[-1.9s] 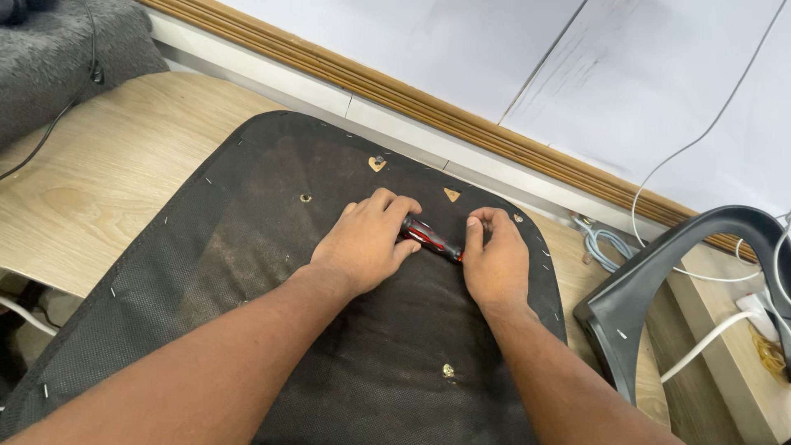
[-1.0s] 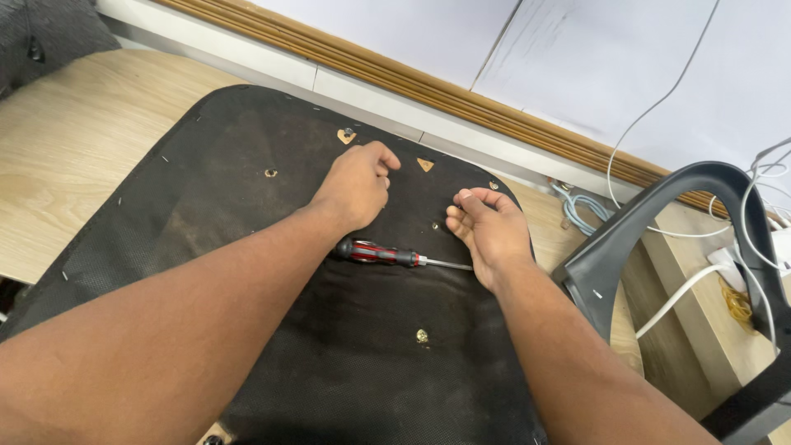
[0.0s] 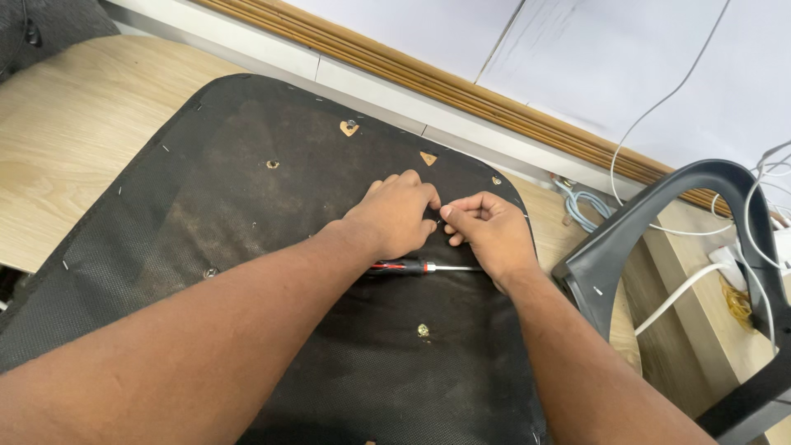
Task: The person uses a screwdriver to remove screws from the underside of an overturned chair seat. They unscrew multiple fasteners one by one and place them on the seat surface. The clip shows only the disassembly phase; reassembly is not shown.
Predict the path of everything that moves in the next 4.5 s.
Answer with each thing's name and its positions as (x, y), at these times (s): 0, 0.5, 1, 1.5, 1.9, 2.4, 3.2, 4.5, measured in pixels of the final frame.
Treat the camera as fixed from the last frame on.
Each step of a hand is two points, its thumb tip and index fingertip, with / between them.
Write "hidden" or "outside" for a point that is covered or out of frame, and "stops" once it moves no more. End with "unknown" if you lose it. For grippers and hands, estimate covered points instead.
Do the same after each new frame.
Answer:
left hand: (430, 228)/(433, 206) (432, 220)/(428, 214) (432, 225)/(427, 219) (431, 218)/(425, 217) (428, 217)/(423, 217) (429, 218)/(422, 217) (430, 214)/(425, 216) (429, 211)/(424, 213)

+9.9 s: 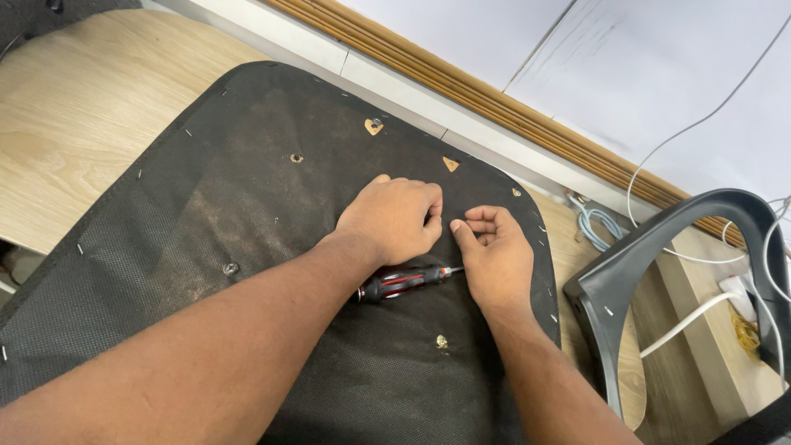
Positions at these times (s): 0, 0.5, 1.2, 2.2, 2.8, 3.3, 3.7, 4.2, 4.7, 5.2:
left hand: (434, 218)/(426, 222) (433, 218)/(425, 221) (434, 217)/(427, 222) (431, 219)/(423, 222) (435, 219)/(427, 219) (434, 221)/(426, 223) (434, 221)/(425, 224) (435, 221)/(426, 224) (435, 220)/(425, 222) (395, 223)/(399, 192)

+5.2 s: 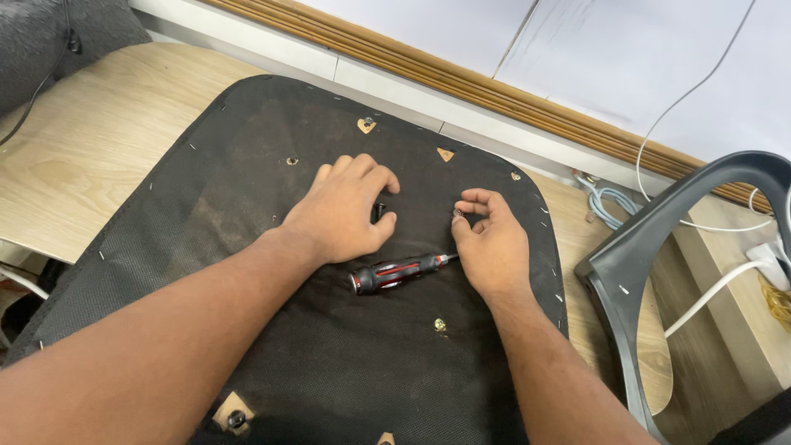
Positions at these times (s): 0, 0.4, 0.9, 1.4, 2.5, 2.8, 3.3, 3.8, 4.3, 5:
red and black screwdriver: (414, 267) (414, 267) (414, 267) (437, 221) (537, 120) (557, 96) (522, 67) (519, 64) (525, 67) (515, 108)
small dark screw: (457, 214) (454, 212) hidden hidden (449, 228) stops
small dark screw: (379, 210) (364, 200) (387, 185) (409, 172) (452, 157) (452, 151) stops
left hand: (391, 219)/(393, 188) (376, 204)/(370, 194) (403, 186)/(394, 166) (425, 147)/(416, 139) (443, 167)/(451, 146) (448, 160)/(454, 138) (443, 163)/(446, 133) (450, 165)/(448, 135) (449, 163)/(443, 150) (451, 157)/(447, 146)
right hand: (455, 220)/(464, 199) (452, 220)/(461, 205) (462, 266)/(438, 232) (472, 236)/(471, 231) (488, 152)/(477, 143) (491, 122)/(487, 115) (465, 116)/(471, 121) (467, 122)/(470, 127) (469, 123)/(475, 130) (497, 159)/(485, 161)

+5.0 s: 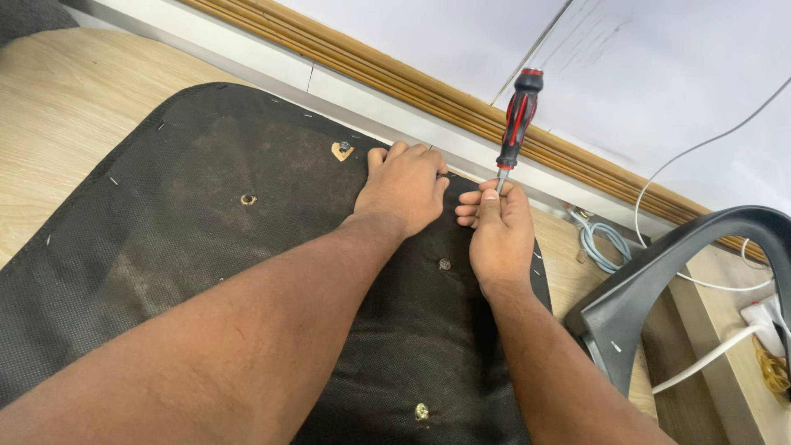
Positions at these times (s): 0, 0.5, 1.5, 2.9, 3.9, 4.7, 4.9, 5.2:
red and black screwdriver: (512, 143) (503, 144) (496, 146) (527, 154) (526, 152) (520, 150) (520, 150) (511, 152)
left hand: (445, 184)/(441, 172) (442, 186)/(445, 172) (448, 181)/(436, 162) (435, 179)/(443, 175) (450, 191)/(449, 165) (435, 196)/(449, 160) stops
right hand: (490, 189)/(478, 189) (486, 191)/(477, 190) (481, 193)/(473, 193) (499, 204)/(491, 197) (500, 202)/(492, 196) (497, 201)/(491, 195) (498, 201)/(490, 196) (491, 203)/(486, 196)

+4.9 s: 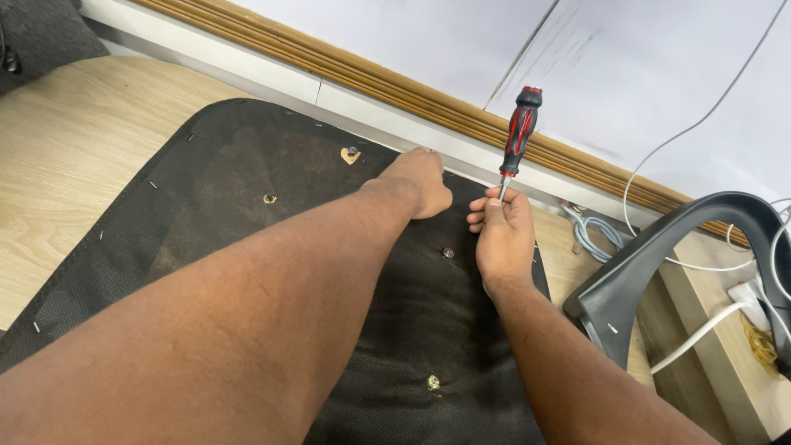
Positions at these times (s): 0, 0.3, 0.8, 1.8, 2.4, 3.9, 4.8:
red and black screwdriver: (514, 150) (505, 152) (499, 151) (489, 151) (432, 191) (505, 197) (492, 199)
black chair seat: (285, 305) (285, 305) (285, 305) (285, 305) (285, 305) (340, 311) (346, 314)
small dark screw: hidden (441, 179) (439, 177) (436, 175) hidden (472, 193) (472, 193)
left hand: (435, 195)/(437, 171) (435, 193)/(435, 170) (444, 181)/(440, 174) (445, 188)/(447, 178) (441, 202)/(435, 156) (384, 236)/(373, 205) (363, 240)/(345, 208)
right hand: (494, 200)/(487, 194) (488, 202)/(483, 195) (485, 201)/(481, 195) (481, 203)/(475, 199) (443, 228)/(446, 230) (479, 204)/(474, 222) (454, 201)/(458, 196)

